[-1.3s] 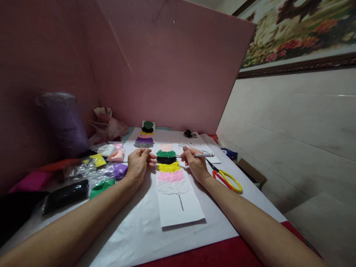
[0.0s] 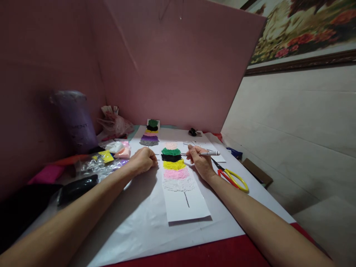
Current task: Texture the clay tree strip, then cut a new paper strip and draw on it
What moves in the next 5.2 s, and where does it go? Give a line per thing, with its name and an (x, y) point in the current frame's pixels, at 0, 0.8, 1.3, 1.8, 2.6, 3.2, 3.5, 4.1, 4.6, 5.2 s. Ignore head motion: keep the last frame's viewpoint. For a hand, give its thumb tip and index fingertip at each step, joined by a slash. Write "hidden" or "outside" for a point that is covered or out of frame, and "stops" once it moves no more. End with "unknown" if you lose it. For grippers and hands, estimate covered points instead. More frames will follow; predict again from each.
white pen-shaped craft tool: (203, 154) (203, 154) (203, 154) (210, 152) (206, 153) (199, 164) (197, 170) (194, 172) stops
left hand: (154, 164)/(155, 165) (155, 163)/(154, 165) (155, 162)/(155, 165) (153, 153)/(156, 150) (155, 153)/(160, 151) (162, 148)/(162, 152) (168, 151)/(165, 151) (172, 153)/(170, 155) stops
right hand: (189, 144)/(187, 156) (189, 144)/(186, 156) (189, 144)/(187, 156) (196, 140)/(193, 150) (193, 142)/(190, 152) (181, 152)/(182, 157) (177, 158)/(176, 160) (176, 160)/(174, 162) stops

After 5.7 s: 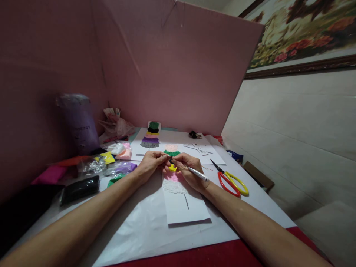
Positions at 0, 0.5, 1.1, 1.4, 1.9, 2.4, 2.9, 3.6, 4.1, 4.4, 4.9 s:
left hand: (174, 155)/(170, 160) (170, 153)/(168, 157) (170, 155)/(168, 156) (169, 155)/(168, 157) (168, 158)/(167, 160) (167, 160)/(167, 161) (164, 154)/(164, 158) (167, 157)/(167, 161) stops

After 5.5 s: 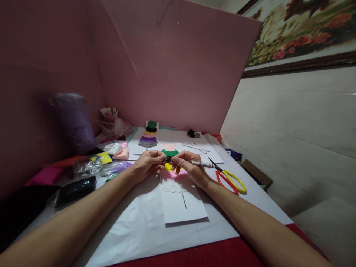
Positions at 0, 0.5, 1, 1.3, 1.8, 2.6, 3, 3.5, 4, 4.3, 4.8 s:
white pen-shaped craft tool: (196, 162) (195, 161) (195, 160) (196, 160) (194, 160) (196, 159) (195, 160) (195, 160) (200, 156) stops
left hand: (168, 159)/(164, 161) (166, 162)/(164, 160) (166, 163)/(162, 161) (166, 161)/(161, 162) (166, 163)/(162, 162) (166, 159)/(159, 161) (167, 161)/(161, 162) (167, 161)/(160, 162) (159, 151)/(154, 154) (156, 150)/(149, 154) (153, 144)/(146, 154)
right hand: (173, 158)/(173, 163) (173, 158)/(173, 162) (174, 158)/(173, 162) (175, 157)/(175, 162) (172, 159)/(172, 162) (175, 158)/(175, 163) (175, 157)/(174, 162) (175, 157)/(175, 162) (183, 148)/(183, 155) (186, 147)/(187, 155) (187, 148)/(188, 155)

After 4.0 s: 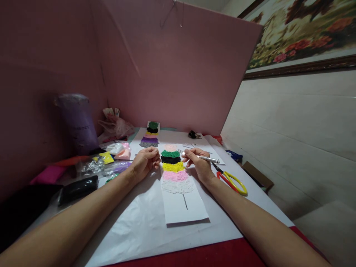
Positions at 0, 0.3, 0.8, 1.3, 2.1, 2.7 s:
left hand: (161, 152)/(155, 155) (158, 150)/(150, 154) (155, 145)/(148, 154) (159, 149)/(156, 154) (151, 148)/(152, 153) (158, 159)/(161, 156)

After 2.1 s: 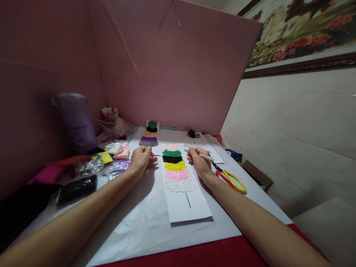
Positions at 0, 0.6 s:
left hand: (150, 148)/(151, 152) (157, 158)/(160, 155)

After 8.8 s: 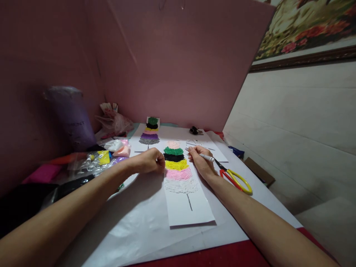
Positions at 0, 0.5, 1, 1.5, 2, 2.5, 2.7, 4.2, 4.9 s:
left hand: (162, 171)/(163, 172) (159, 155)/(157, 155) (160, 160)/(155, 162) (161, 174)/(161, 172) (162, 174)/(163, 174) (162, 158)/(156, 157) (158, 144)/(152, 143) (138, 154)/(141, 155) (141, 159)/(142, 159)

